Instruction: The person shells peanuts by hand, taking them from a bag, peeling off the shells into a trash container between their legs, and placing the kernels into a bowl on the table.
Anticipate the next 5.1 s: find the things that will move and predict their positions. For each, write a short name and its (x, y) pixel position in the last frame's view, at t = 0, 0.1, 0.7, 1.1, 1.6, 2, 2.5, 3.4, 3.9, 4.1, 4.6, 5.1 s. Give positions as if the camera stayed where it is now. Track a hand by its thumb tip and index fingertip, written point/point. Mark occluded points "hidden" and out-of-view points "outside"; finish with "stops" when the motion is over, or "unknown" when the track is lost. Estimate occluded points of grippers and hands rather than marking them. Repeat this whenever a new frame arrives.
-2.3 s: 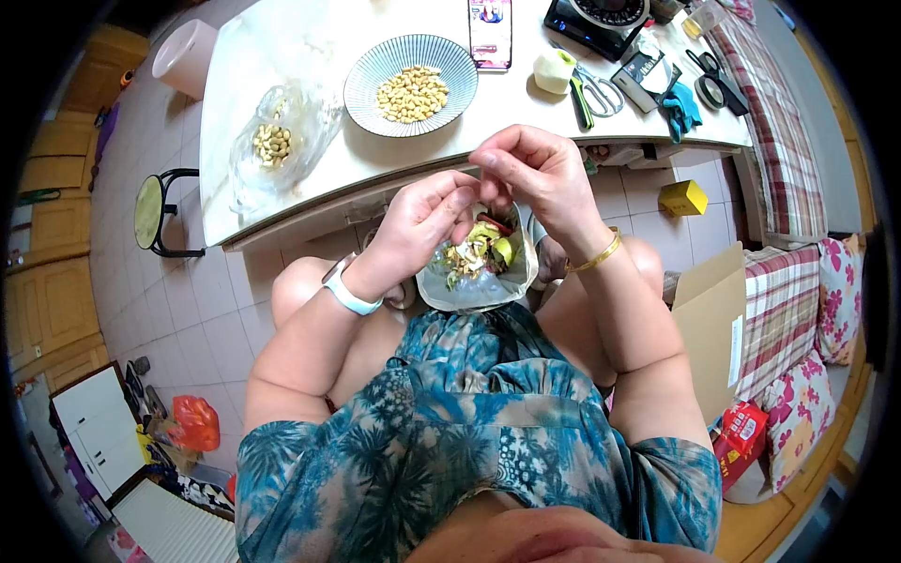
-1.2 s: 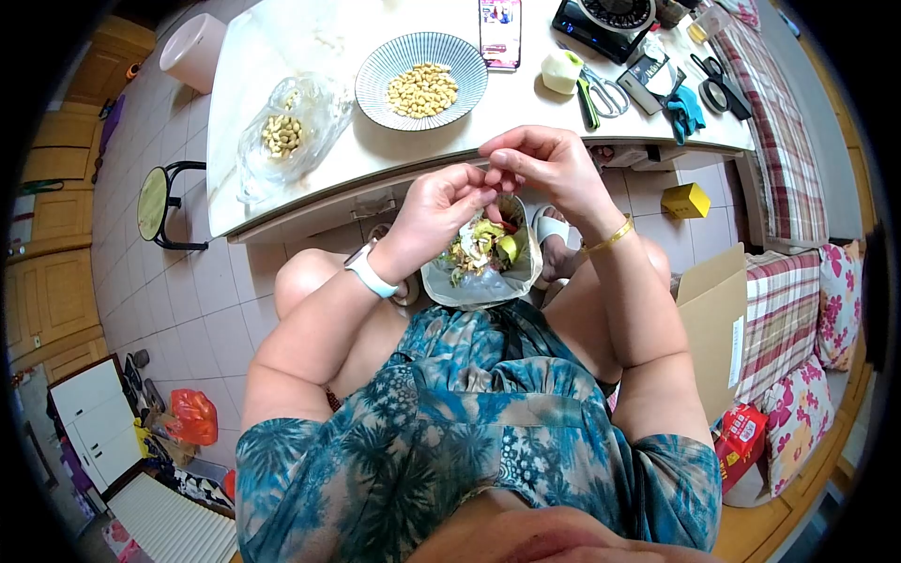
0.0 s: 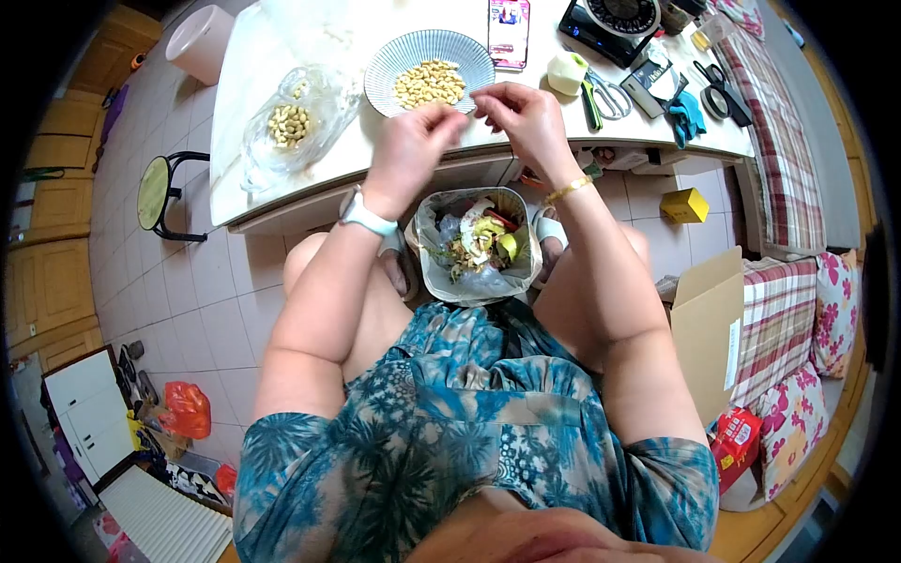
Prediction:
left hand: (462, 123)/(463, 119) (428, 83)/(430, 74) (417, 75)/(418, 73) (417, 71)/(414, 67) (369, 80)/(362, 64) (280, 130)/(283, 125) (299, 148)/(291, 145) (433, 101)/(433, 87) (282, 129)/(278, 129) (295, 140)/(290, 133) (319, 153)/(305, 124) (319, 150)/(317, 146)
right hand: (481, 102)/(476, 96) (472, 76)/(466, 72) (459, 60)/(458, 55) (457, 64)/(460, 60) (458, 103)/(463, 100) (452, 132)/(454, 126) (454, 148)/(457, 144) (457, 108)/(452, 88) (455, 121)/(451, 110) (445, 128)/(439, 115) (453, 133)/(445, 123) (455, 135)/(448, 127)

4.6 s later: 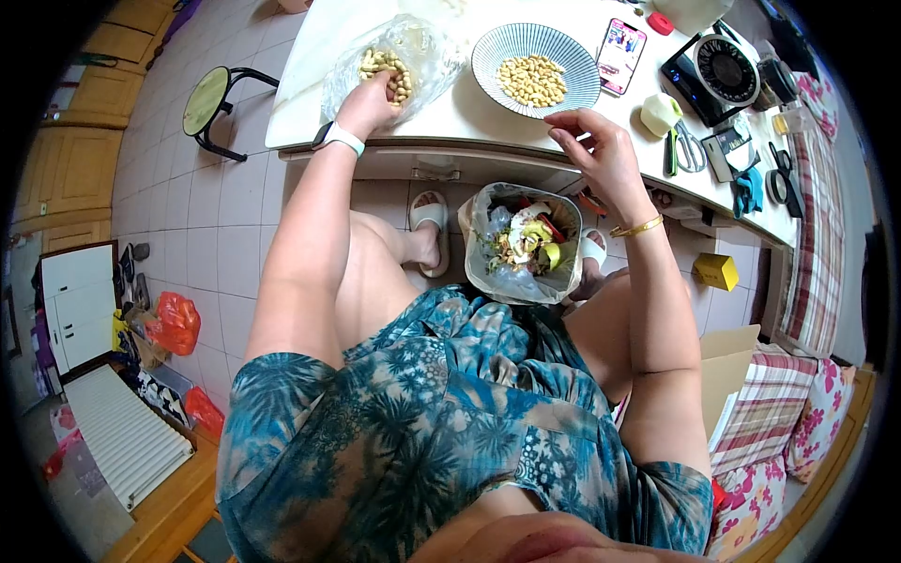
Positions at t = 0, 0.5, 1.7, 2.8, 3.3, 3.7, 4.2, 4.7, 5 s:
left hand: (402, 106)/(396, 73) (405, 102)/(403, 98) (561, 111)/(562, 100) (586, 112)/(591, 116) (584, 113)/(589, 111) (594, 122)/(593, 111) (609, 143)/(601, 118) (618, 162)/(609, 129) (619, 155)/(612, 125)
right hand: (557, 133)/(551, 121) (557, 136)/(552, 125) (571, 114)/(569, 98) (591, 123)/(598, 118) (586, 124)/(595, 118) (588, 128)/(597, 118) (597, 144)/(607, 132) (603, 157)/(614, 142) (604, 155)/(616, 139)

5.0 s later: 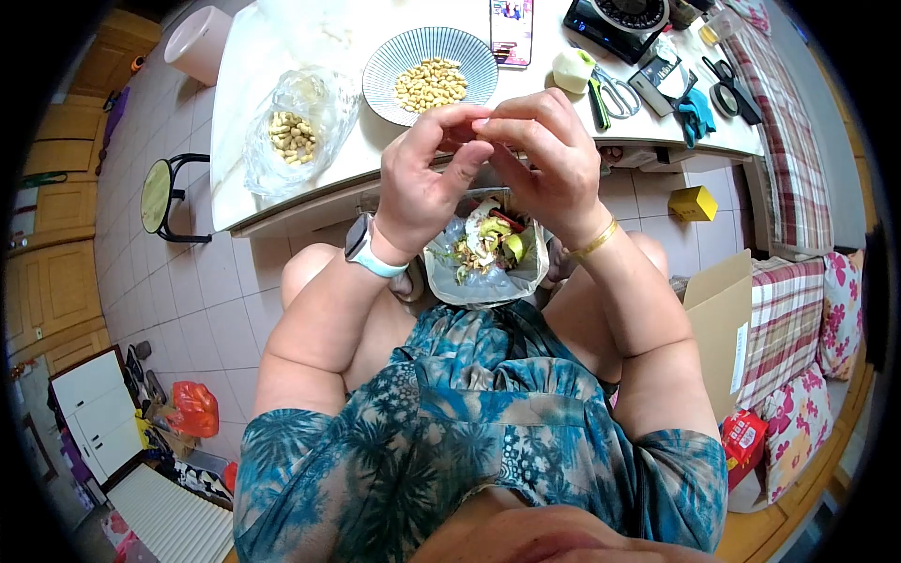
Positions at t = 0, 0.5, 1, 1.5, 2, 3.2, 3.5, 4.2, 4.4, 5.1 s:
peanut in shell: hidden (467, 111) hidden hidden hidden (490, 120) (492, 121) (493, 125) (489, 127) (485, 124)
left hand: (494, 145)/(484, 113) (470, 115)/(474, 97) (515, 186)/(501, 88) (535, 283)/(554, 197) (551, 319)/(559, 240) (481, 115)/(495, 105) (481, 116)/(499, 112) (483, 122)/(488, 107) stops
right hand: (488, 148)/(487, 128) (482, 129)/(480, 108) (461, 174)/(462, 159) (471, 246)/(467, 231) (472, 270)/(478, 260) (496, 131)/(493, 108) (499, 131)/(492, 112) (498, 133)/(502, 119) stops

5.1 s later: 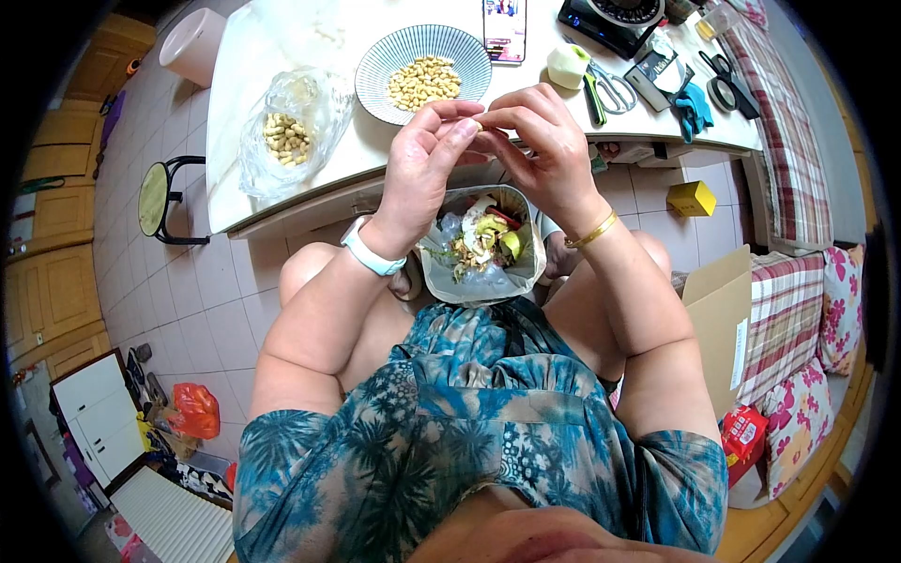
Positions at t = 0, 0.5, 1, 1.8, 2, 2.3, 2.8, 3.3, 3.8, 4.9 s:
peanut in shell: (477, 122) (483, 127) (489, 132) (484, 123) (475, 130) (468, 137) (471, 141) stops
left hand: (470, 119)/(482, 108) (472, 119)/(484, 112) (502, 154)/(490, 116) (469, 120)/(487, 111) (469, 126)/(481, 117) (470, 132)/(480, 123) (469, 134)/(480, 127) (469, 137)/(482, 132) stops
right hand: (489, 135)/(492, 122) (488, 133)/(492, 121) (496, 143)/(499, 126) (495, 133)/(495, 119) (488, 139)/(486, 127) (484, 147)/(481, 133) (483, 148)/(478, 136) (480, 151)/(476, 138) stops

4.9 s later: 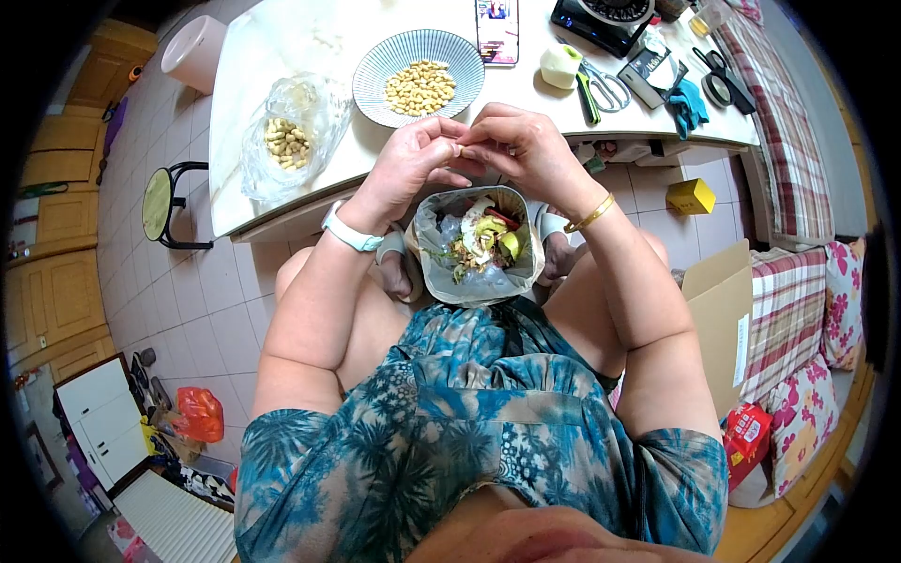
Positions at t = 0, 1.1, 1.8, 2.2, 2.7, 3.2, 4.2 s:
left hand: (459, 140)/(473, 136) (461, 139)/(470, 131) (458, 132)/(468, 123) (458, 136)/(467, 128) (458, 141)/(468, 131) (456, 140)/(468, 131) (418, 113)/(436, 106)

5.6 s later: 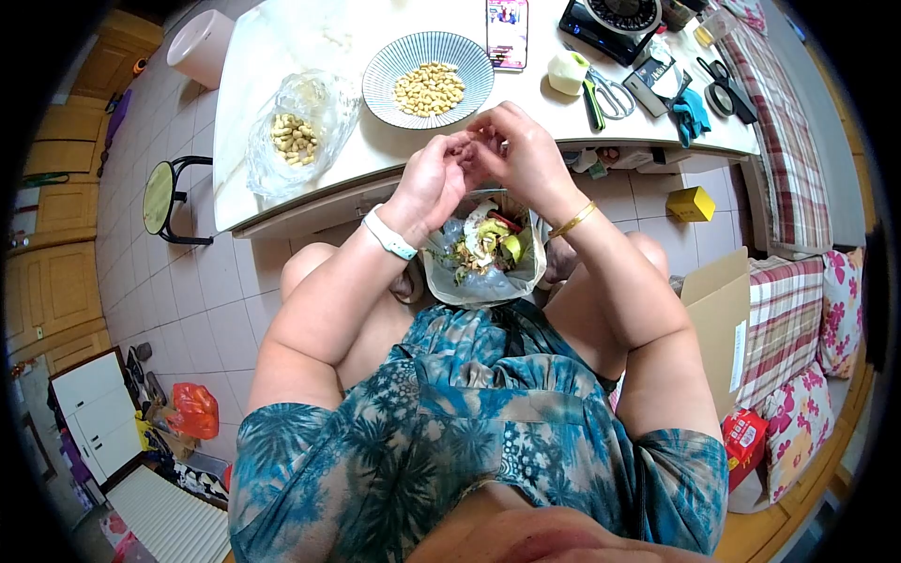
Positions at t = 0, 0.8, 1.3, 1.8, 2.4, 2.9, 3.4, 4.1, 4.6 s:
left hand: (459, 135)/(481, 132) (437, 120)/(460, 121) (446, 125)/(478, 125) (446, 119)/(478, 127) (457, 119)/(487, 145) (470, 128)/(496, 159) (469, 128)/(492, 170) stops
right hand: (480, 143)/(479, 130) (491, 193)/(487, 186) (468, 156)/(469, 146) (474, 145)/(469, 133) (472, 154)/(475, 147) (483, 174)/(483, 163) stops

